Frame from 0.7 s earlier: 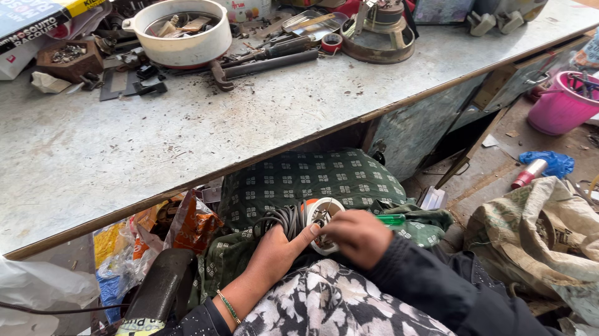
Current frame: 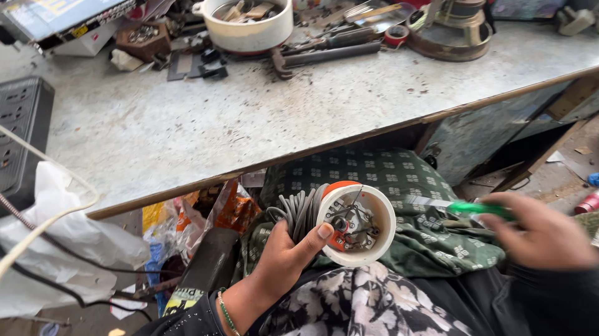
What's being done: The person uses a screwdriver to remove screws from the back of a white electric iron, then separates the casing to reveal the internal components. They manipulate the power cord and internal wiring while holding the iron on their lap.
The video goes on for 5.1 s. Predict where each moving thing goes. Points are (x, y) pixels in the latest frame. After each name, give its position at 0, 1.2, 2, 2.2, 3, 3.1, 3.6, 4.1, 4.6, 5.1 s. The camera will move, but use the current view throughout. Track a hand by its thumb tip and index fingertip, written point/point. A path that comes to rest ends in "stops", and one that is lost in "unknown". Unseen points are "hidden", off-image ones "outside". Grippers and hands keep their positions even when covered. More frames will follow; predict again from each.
white and orange round appliance casing with coiled gray cord: (346, 221) (348, 240) (351, 244) (345, 233) (319, 201) (319, 200) (326, 210) (344, 227) (330, 218) (340, 229)
green-handled screwdriver: (463, 207) (419, 261) (415, 269) (427, 258) (424, 265) (424, 266) (412, 251) (400, 235) (390, 263) (442, 251)
left hand: (328, 226)/(330, 239) (340, 241)/(328, 268) (348, 250)/(311, 280) (336, 240)/(333, 257) (283, 202)/(308, 203) (281, 198)/(307, 201) (325, 225)/(332, 213) (343, 248)/(346, 232) (318, 226)/(331, 224) (337, 242)/(347, 240)
right hand: (480, 217)/(482, 205) (450, 269)/(449, 247) (436, 276)/(449, 258) (462, 263)/(461, 242) (432, 327)/(427, 317) (394, 300)/(393, 292) (378, 295)/(336, 283) (418, 230)/(428, 209) (403, 263)/(398, 254) (472, 252)/(468, 235)

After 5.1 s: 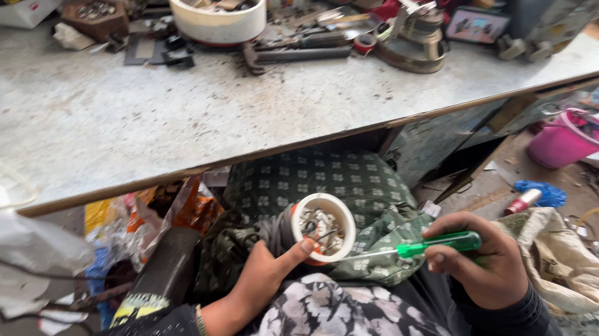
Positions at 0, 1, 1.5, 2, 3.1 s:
white and orange round appliance casing with coiled gray cord: (314, 229) (326, 238) (328, 245) (325, 243) (311, 215)
green-handled screwdriver: (410, 250) (387, 251) (385, 261) (393, 275) (380, 219)
left hand: (310, 242)/(319, 240) (324, 260)/(312, 279) (328, 265)/(300, 287) (332, 276)/(293, 283) (307, 222)/(313, 219)
right hand: (436, 250)/(432, 235) (401, 255)/(401, 238) (393, 276)/(393, 255) (405, 284)/(392, 264) (390, 233)/(375, 207)

